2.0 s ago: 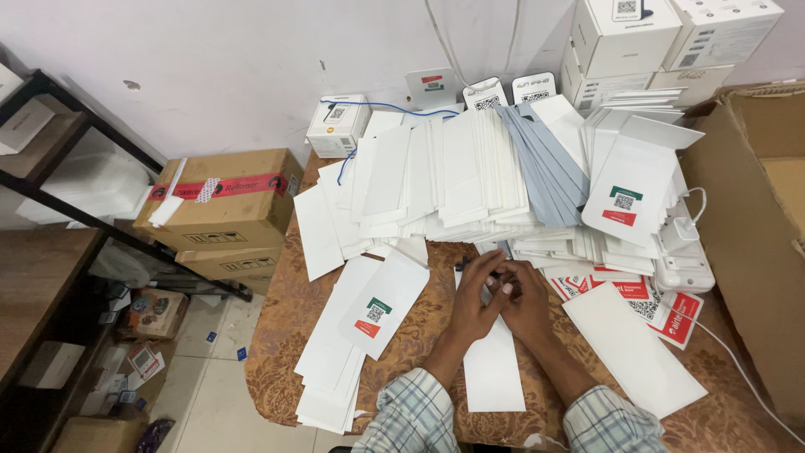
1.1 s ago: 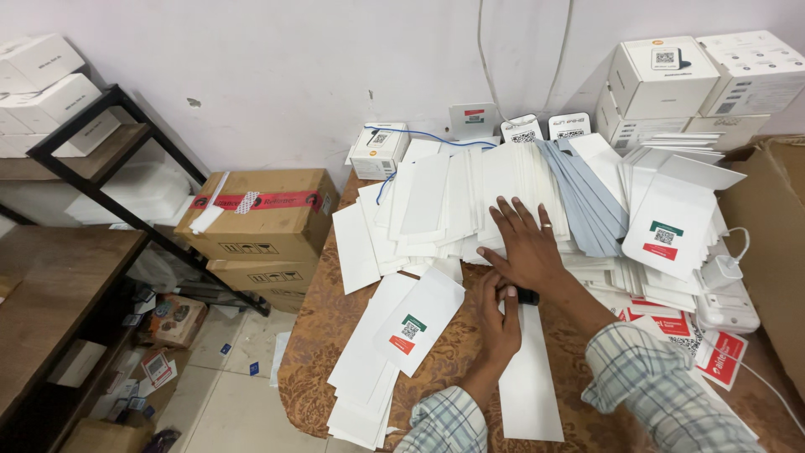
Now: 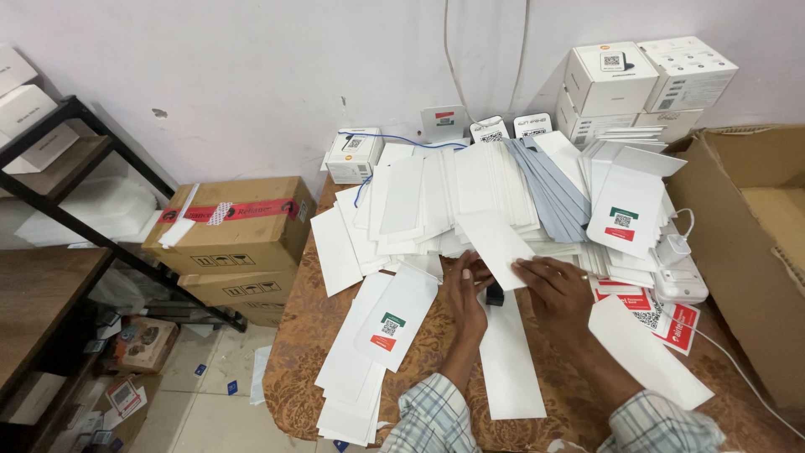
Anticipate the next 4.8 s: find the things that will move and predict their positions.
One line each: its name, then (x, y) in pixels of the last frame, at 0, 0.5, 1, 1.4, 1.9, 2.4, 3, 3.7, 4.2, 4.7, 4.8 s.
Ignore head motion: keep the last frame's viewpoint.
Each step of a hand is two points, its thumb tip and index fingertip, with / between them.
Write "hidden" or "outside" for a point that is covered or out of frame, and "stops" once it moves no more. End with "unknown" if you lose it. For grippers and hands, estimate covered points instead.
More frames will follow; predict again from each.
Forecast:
stack of white envelopes: (496, 248) (467, 284) (464, 287) (463, 289) (469, 292) (480, 296) (477, 306) (476, 303) (473, 304) (477, 303) (480, 302)
white envelope: hidden hidden hidden (476, 198) (478, 204) (492, 288) (483, 307) hidden hidden hidden hidden
white envelope: hidden hidden hidden hidden hidden hidden hidden hidden (476, 198) (513, 232) (517, 243)
left hand: (465, 270)/(468, 253) (452, 277)/(478, 259) (448, 278)/(472, 272) (447, 278)/(460, 261) (442, 277)/(466, 259) (457, 274)/(479, 255) (469, 282)/(436, 254) (455, 281)/(462, 269) (448, 283)/(450, 264) (451, 280)/(453, 263) (454, 278)/(455, 262)
right hand: (526, 278)/(515, 264) (527, 318)/(504, 295) (478, 258)/(477, 224) (501, 254)/(489, 237) (494, 258)/(480, 234) (548, 341)/(538, 317) (537, 357)/(516, 335) (502, 287)/(498, 265) (482, 261)/(478, 234) (550, 285)/(538, 261) (563, 300)/(555, 277)

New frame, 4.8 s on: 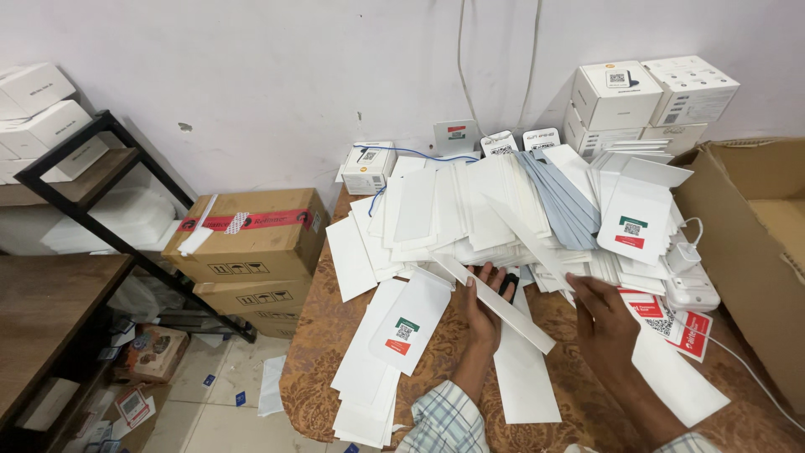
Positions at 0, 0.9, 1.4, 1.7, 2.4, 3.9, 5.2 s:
white envelope: hidden hidden (493, 205) (523, 222) hidden hidden hidden
right hand: (577, 298)/(569, 276) (527, 278)/(521, 257) (515, 266)/(498, 238) (545, 277)/(536, 245) (557, 333)/(538, 317) (565, 315)/(561, 291) (510, 259)/(495, 234)

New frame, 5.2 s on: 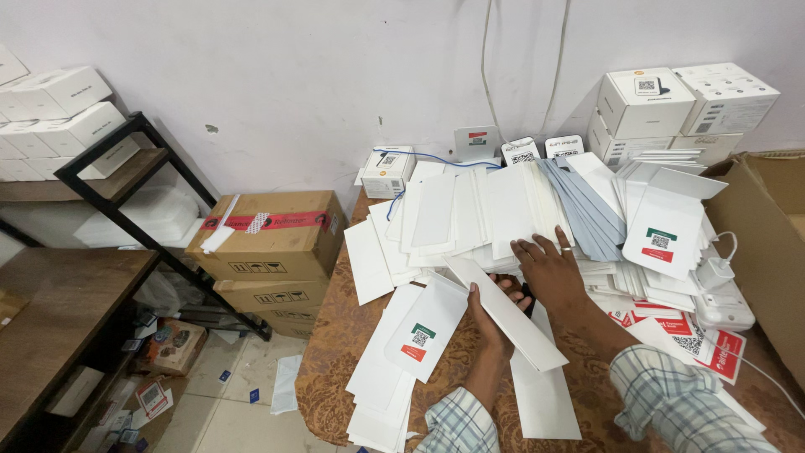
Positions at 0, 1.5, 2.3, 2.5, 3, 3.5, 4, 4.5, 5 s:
white envelope: hidden (514, 212) (526, 224) (548, 236) (523, 309) hidden hidden hidden hidden
white envelope: hidden hidden hidden hidden hidden hidden (515, 212) (536, 265) (516, 306)
left hand: (472, 285)/(496, 276) (483, 283)/(498, 278) (487, 284)/(498, 275) (486, 285)/(499, 276) (485, 285)/(506, 277) (494, 287)/(514, 278) (488, 284)/(505, 278) (491, 285)/(506, 278) (481, 285)/(511, 280)
right hand: (531, 270)/(516, 243) (562, 304)/(557, 289) (547, 297)/(537, 256) (591, 288)/(578, 262) (569, 369)/(557, 331) (552, 322)/(544, 302) (539, 269)/(521, 244) (596, 310)/(580, 289) (581, 372)/(568, 348)

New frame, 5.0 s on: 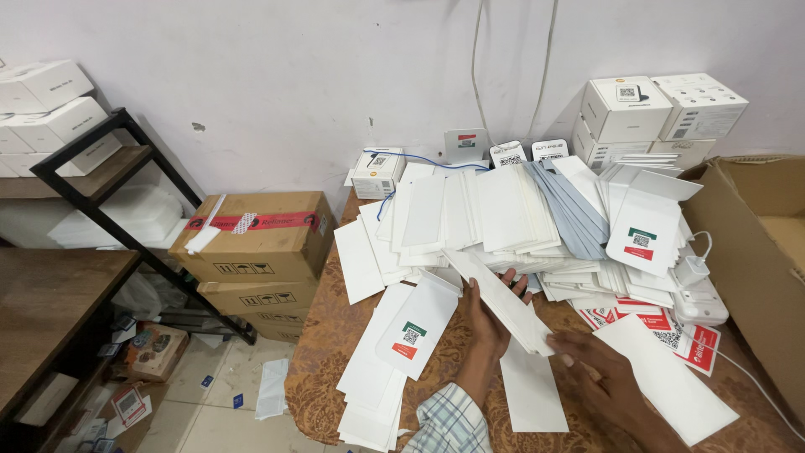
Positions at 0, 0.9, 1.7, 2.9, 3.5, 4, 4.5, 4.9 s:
white envelope: hidden (499, 208) (531, 280) hidden hidden hidden hidden hidden
white envelope: hidden hidden hidden (496, 209) (526, 240) (505, 301) hidden hidden
right hand: (566, 360)/(554, 338) (524, 278)/(505, 245) (591, 328)/(587, 307) (513, 270)/(500, 240) (565, 294)/(554, 269) (550, 367)/(537, 335) (538, 305)/(531, 285) (524, 277)/(506, 241)

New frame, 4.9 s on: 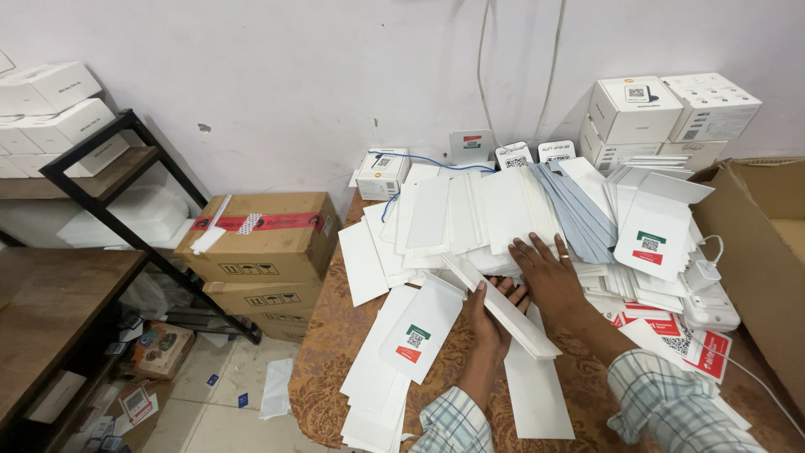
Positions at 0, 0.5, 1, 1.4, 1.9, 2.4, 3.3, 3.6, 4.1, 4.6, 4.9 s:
stack of white envelopes: (503, 308) (503, 308) (505, 311) (503, 310) (500, 306) (501, 304) (508, 308) (509, 311) (516, 313) (503, 295) (496, 291)
white envelope: (507, 211) (530, 236) (512, 287) (511, 305) hidden hidden hidden hidden hidden hidden hidden
white envelope: hidden hidden hidden hidden hidden (506, 212) (526, 276) (514, 305) hidden hidden hidden
left hand: (481, 284)/(495, 278) (479, 285)/(493, 279) (483, 288)/(489, 276) (482, 285)/(497, 276) (476, 285)/(492, 281) (485, 283)/(492, 274) (493, 286)/(502, 276) (486, 286)/(506, 278) (504, 294)/(511, 279) (536, 324)/(489, 268) (524, 321)/(479, 265)
right hand: (529, 281)/(511, 245) (558, 296)/(551, 265) (573, 337)/(562, 315) (564, 360)/(549, 332) (546, 330)/(534, 318) (522, 273)/(514, 247) (581, 322)/(571, 297) (569, 368)/(553, 339) (545, 389)/(538, 328) (563, 399)/(538, 326) (541, 302)/(540, 278)

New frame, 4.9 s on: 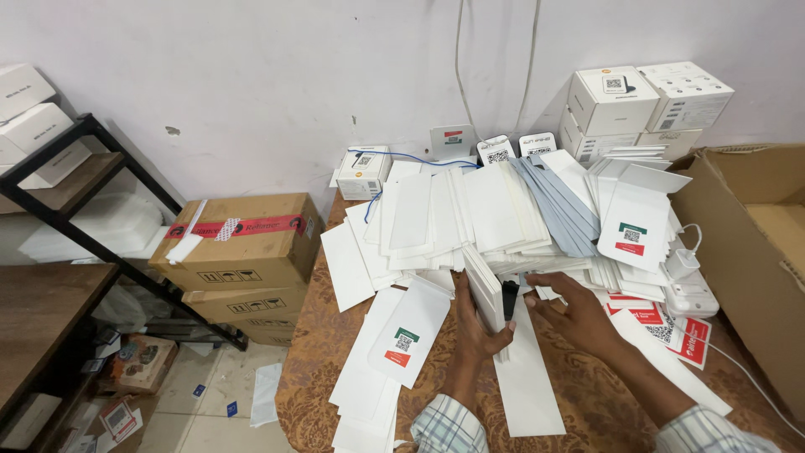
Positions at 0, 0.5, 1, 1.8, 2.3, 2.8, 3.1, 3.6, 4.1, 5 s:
stack of white envelopes: (485, 293) (502, 289) (502, 288) (484, 307) (491, 309) (482, 302) stops
white envelope: hidden (498, 208) (513, 225) (494, 297) hidden hidden hidden hidden hidden hidden
white envelope: hidden hidden hidden hidden hidden hidden (498, 212) (525, 241) (492, 305) hidden
left hand: (514, 322)/(467, 267) (529, 323)/(481, 268) (533, 320)/(481, 272) (479, 291)/(483, 273) (490, 299)/(494, 278) (477, 289)/(487, 277) stops
right hand: (531, 302)/(529, 278) (512, 271)/(507, 236) (544, 288)/(528, 252) (543, 354)/(533, 318) (526, 380)/(519, 331) (523, 281)/(517, 250) (513, 274)/(503, 245) (558, 292)/(550, 261) (539, 376)/(525, 344) (514, 267)/(504, 241)

